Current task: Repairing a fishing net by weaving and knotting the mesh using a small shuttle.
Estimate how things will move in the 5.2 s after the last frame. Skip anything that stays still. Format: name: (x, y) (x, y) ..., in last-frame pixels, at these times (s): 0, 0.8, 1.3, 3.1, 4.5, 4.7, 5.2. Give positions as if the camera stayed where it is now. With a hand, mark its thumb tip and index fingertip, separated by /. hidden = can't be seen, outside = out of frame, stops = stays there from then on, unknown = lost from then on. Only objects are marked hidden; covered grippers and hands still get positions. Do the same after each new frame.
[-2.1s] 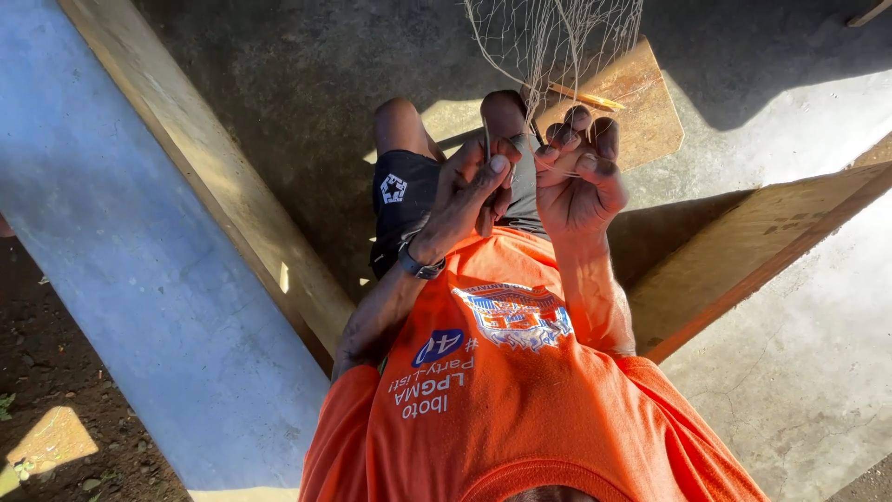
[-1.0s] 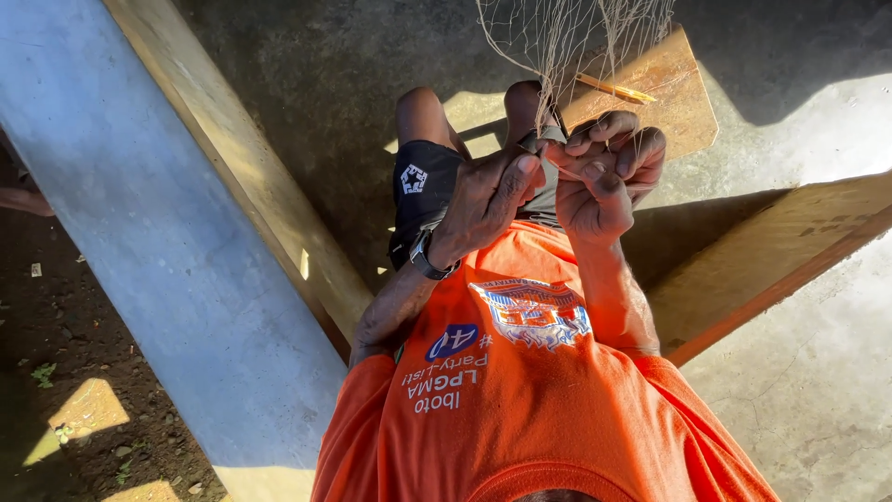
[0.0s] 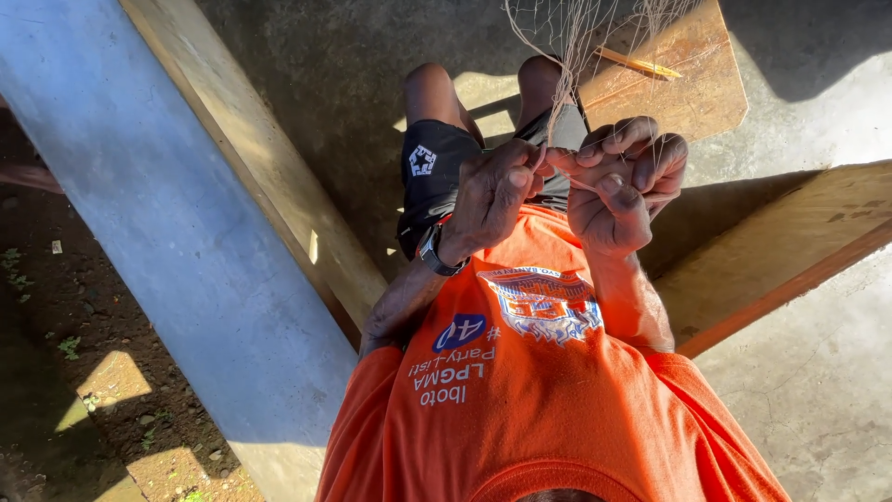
white mesh fishing net: (585, 39) (588, 41) (610, 30) outside hidden outside outside
small knife with wooden handle: hidden hidden (511, 157) outside hidden (446, 49) (400, 125)
left hand: (522, 164)/(545, 172) (533, 160)/(542, 196) (551, 146)/(571, 134) outside unknown
right hand: (605, 178)/(645, 181) (596, 175)/(635, 178) (656, 146)/(665, 121) (659, 330)/(598, 246) (446, 161)/(449, 137) (515, 107)/(493, 125) outside

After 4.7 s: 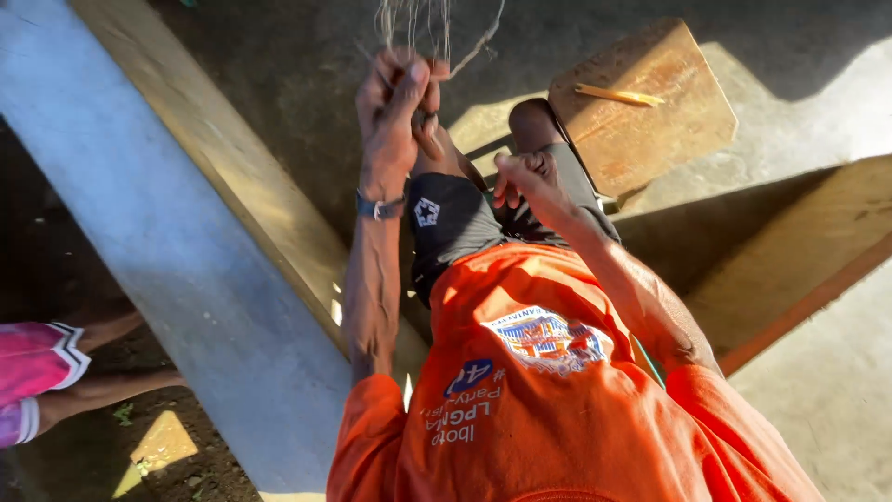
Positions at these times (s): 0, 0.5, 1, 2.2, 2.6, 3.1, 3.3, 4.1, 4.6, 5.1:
white mesh fishing net: (425, 25) outside (376, 7) (389, 71) (433, 60) (470, 46) (473, 44) (438, 19) (454, 39) (459, 58)
small knife with wooden handle: (422, 132) (392, 199) (373, 226) (362, 232) (393, 209) (421, 185) (426, 182) (408, 184) (412, 171) (414, 178)
left hand: (421, 67)/(417, 72) (363, 162)/(369, 157) (350, 189)/(355, 188) (336, 198)/(341, 192) (378, 170)/(385, 168) (418, 149)/(422, 147) (420, 144)/(426, 141) (394, 144)/(401, 144) (397, 135)/(403, 131) (398, 138)/(404, 134)
right hand: (498, 162)/(481, 180) (470, 39)/(393, 37) (466, 164)/(460, 211) (522, 105)/(512, 111) (544, 98)/(540, 101) (529, 117)/(542, 85) (536, 110)/(558, 68) (538, 49)/(506, 56) (560, 104)/(553, 100) (560, 106)/(551, 104)

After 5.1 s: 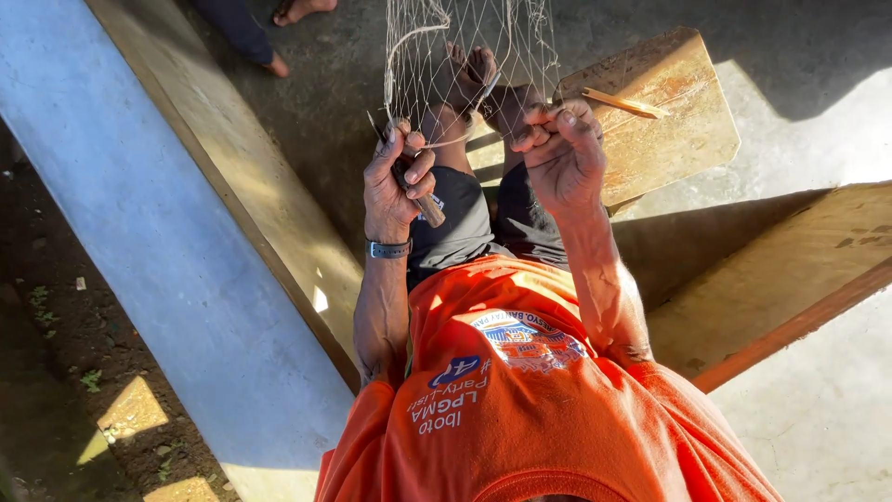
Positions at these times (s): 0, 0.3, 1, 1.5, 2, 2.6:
white mesh fishing net: (467, 59) (473, 42) (466, 44) (490, 19) (505, 25) (513, 35)
small knife with wooden handle: (408, 179) (409, 173) (410, 173) (426, 169) (432, 179) (445, 182)
left hand: (395, 135)/(402, 132) (395, 128)/(403, 126) (401, 128)/(406, 124) (420, 128)/(427, 123) (428, 135)/(434, 131) (445, 136)/(451, 131)
right hand: (567, 120)/(557, 116) (580, 107)/(568, 104) (544, 104)/(538, 92) (572, 88)/(568, 80) (600, 83)/(595, 76) (588, 95)/(587, 82)

